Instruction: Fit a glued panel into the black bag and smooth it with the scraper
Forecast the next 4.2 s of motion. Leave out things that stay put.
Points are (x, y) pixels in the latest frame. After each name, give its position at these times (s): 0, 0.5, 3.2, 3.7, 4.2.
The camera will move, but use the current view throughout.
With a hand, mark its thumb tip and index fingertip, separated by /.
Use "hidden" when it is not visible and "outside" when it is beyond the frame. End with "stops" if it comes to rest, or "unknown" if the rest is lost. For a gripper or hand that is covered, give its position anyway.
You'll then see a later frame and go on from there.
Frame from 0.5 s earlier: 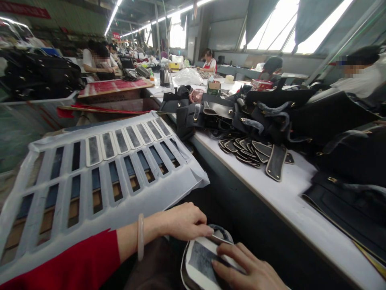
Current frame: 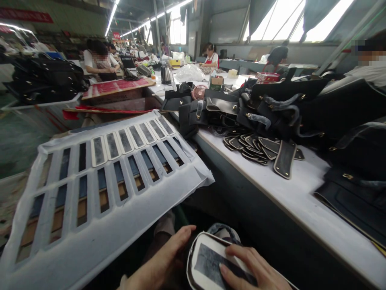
white panel with dark center strip: (234, 276) (246, 283) (252, 284) outside outside
black bag with wrapped handles: (222, 251) (236, 268) (243, 262) (253, 275) (252, 271)

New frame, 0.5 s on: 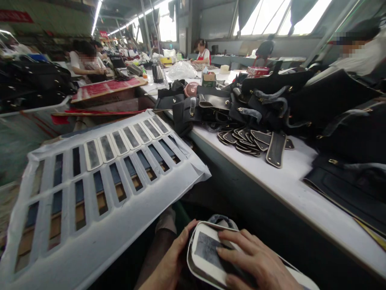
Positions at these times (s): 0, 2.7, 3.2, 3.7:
white panel with dark center strip: (241, 266) (247, 265) (254, 280) (255, 281)
black bag with wrapped handles: (232, 254) (238, 247) (248, 259) (247, 255)
right hand: (225, 278)/(216, 257) (207, 267)/(205, 246) (212, 271)/(205, 254) (207, 270)/(206, 253)

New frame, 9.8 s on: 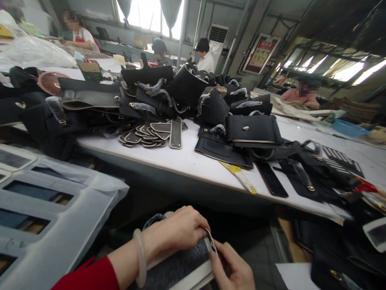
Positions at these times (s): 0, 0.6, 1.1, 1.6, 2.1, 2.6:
white panel with dark center strip: (175, 266) (171, 268) (176, 263) (181, 258) (188, 251) (188, 251)
black bag with wrapped handles: (181, 274) (177, 276) (178, 269) (181, 262) (185, 253) (183, 254)
right hand: (210, 252)/(206, 243) (211, 249)/(204, 248) (210, 248)/(204, 248) (210, 247)/(205, 250) (210, 246)/(206, 251) (210, 233)/(201, 237)

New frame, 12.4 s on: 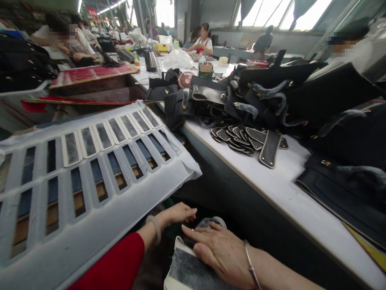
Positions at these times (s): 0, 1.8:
white panel with dark center strip: (196, 272) outside
black bag with wrapped handles: (202, 250) (233, 276)
left hand: (200, 211)/(198, 221) outside

